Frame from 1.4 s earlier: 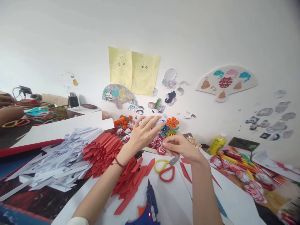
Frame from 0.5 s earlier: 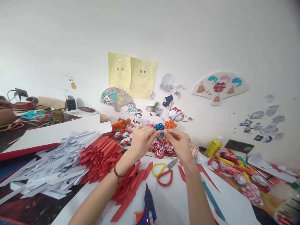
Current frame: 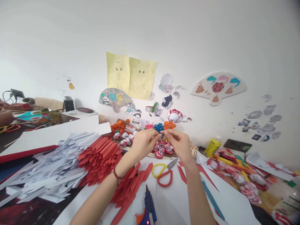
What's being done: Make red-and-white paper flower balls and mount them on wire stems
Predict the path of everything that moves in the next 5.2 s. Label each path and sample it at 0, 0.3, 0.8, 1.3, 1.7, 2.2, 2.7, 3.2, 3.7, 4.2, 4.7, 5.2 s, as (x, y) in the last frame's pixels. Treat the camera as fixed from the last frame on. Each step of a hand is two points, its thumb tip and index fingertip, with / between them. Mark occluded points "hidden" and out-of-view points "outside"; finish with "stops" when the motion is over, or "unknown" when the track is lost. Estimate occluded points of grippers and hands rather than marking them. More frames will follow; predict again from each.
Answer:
red-and-white paper flower ball on a wire stem: (175, 116) (175, 116) (178, 115) (181, 114) (184, 118) (178, 124) (164, 130) (162, 135) (155, 139) (155, 140) (159, 131) (156, 132)
left hand: (161, 135)/(158, 141) (165, 140)/(163, 144) (168, 145)/(166, 147) (170, 143)/(168, 146) (170, 145)/(169, 149) (163, 132)/(169, 141) (158, 130)/(155, 134) (157, 131)/(154, 133) (154, 130)/(152, 133) (154, 129)/(154, 131) (165, 143)/(160, 125) (160, 137)/(158, 124)
right hand: (165, 132)/(162, 133) (165, 133)/(161, 132) (168, 131)/(161, 132) (187, 124)/(187, 117) (194, 124)/(193, 113) (181, 128)/(180, 118) (168, 132)/(165, 125) (162, 143)/(161, 125) (155, 148)/(154, 132) (150, 149)/(150, 136) (152, 137)/(160, 125) (160, 137)/(161, 133)

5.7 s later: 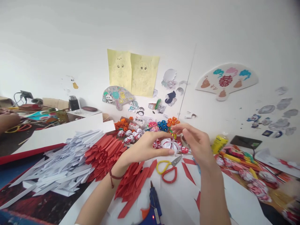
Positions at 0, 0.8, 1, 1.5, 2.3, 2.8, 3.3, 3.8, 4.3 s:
red-and-white paper flower ball on a wire stem: (170, 146) (176, 151) (176, 151) (176, 151) (169, 134) stops
left hand: (174, 153)/(178, 138) (182, 156)/(179, 148) (183, 157)/(179, 147) (184, 157)/(179, 148) (175, 143)/(173, 127) (174, 141)/(172, 122) (172, 139)/(175, 123) (172, 139)/(176, 124) (166, 130)/(169, 122)
right hand: (182, 129)/(174, 129) (182, 132)/(175, 136) (182, 132)/(176, 136) (180, 134)/(175, 137) (175, 132)/(166, 126) (176, 130)/(168, 126) (175, 129)/(167, 126) (175, 130)/(169, 126) (174, 131)/(167, 125)

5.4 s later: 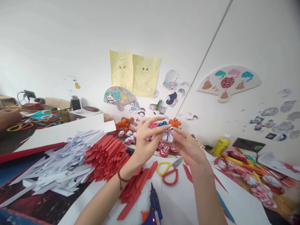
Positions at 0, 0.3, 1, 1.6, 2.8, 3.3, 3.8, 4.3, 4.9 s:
left hand: (163, 130)/(172, 127) (161, 130)/(169, 125) (160, 129)/(169, 124) (161, 130)/(170, 125) (175, 135)/(171, 123) (170, 132)/(168, 123) (169, 128)/(167, 121) (169, 129)/(168, 123) (175, 137)/(174, 128)
right hand: (171, 132)/(166, 128) (170, 131)/(167, 129) (169, 131)/(167, 129) (170, 132)/(167, 128) (181, 127)/(171, 131) (174, 139)/(169, 131) (201, 127)/(199, 119) (194, 128)/(195, 127) (188, 128)/(183, 124)

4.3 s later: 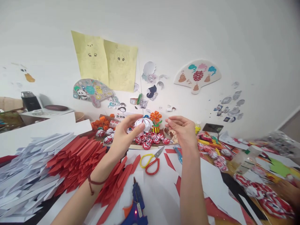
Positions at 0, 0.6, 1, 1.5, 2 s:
red-and-white paper flower ball on a wire stem: (143, 125) (148, 131) (151, 135) (150, 137) (153, 115)
left hand: (144, 124)/(144, 117) (151, 131)/(150, 122) (155, 138)/(153, 125) (151, 134)/(151, 125) (142, 122)/(148, 125)
right hand: (168, 120)/(169, 118) (162, 120)/(158, 117) (159, 120)/(162, 123) (162, 122)/(158, 114) (152, 125)/(150, 129)

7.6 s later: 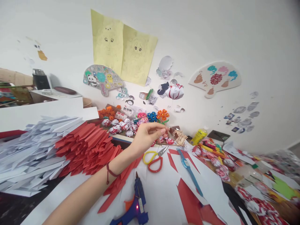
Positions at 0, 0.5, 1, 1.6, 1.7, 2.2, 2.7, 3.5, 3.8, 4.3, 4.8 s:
red-and-white paper flower ball on a wire stem: (175, 92) (177, 92) (179, 97) (181, 98) (176, 94) (170, 90) (175, 91) (182, 106) (180, 110) (176, 119) (175, 119)
left hand: (168, 130)/(170, 131) (168, 130)/(169, 130) (170, 132)/(169, 133) (173, 133)/(170, 135) (174, 133)/(171, 137) (170, 134)/(169, 139) (169, 134)/(168, 140) (173, 147)/(173, 151) (178, 150)/(174, 154) (176, 141)/(173, 152) (177, 140)/(175, 151)

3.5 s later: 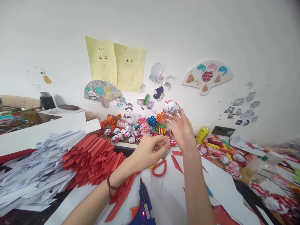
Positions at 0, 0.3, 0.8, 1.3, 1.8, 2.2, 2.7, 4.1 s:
red-and-white paper flower ball on a wire stem: (171, 108) (170, 112) (167, 120) (167, 120) (167, 120) (170, 120) stops
left hand: (168, 147)/(168, 151) (171, 149)/(169, 154) (168, 141)/(166, 151) (169, 140)/(168, 151) (172, 144)/(172, 153) (166, 138)/(166, 129) (163, 140)/(168, 128) (163, 138)/(165, 138)
right hand: (183, 111)/(175, 103) (182, 112)/(177, 104) (174, 116)/(170, 116) (172, 118)/(168, 117) (174, 118)/(169, 113) (175, 119)/(172, 112) (177, 120)/(175, 111) (175, 123)/(176, 107)

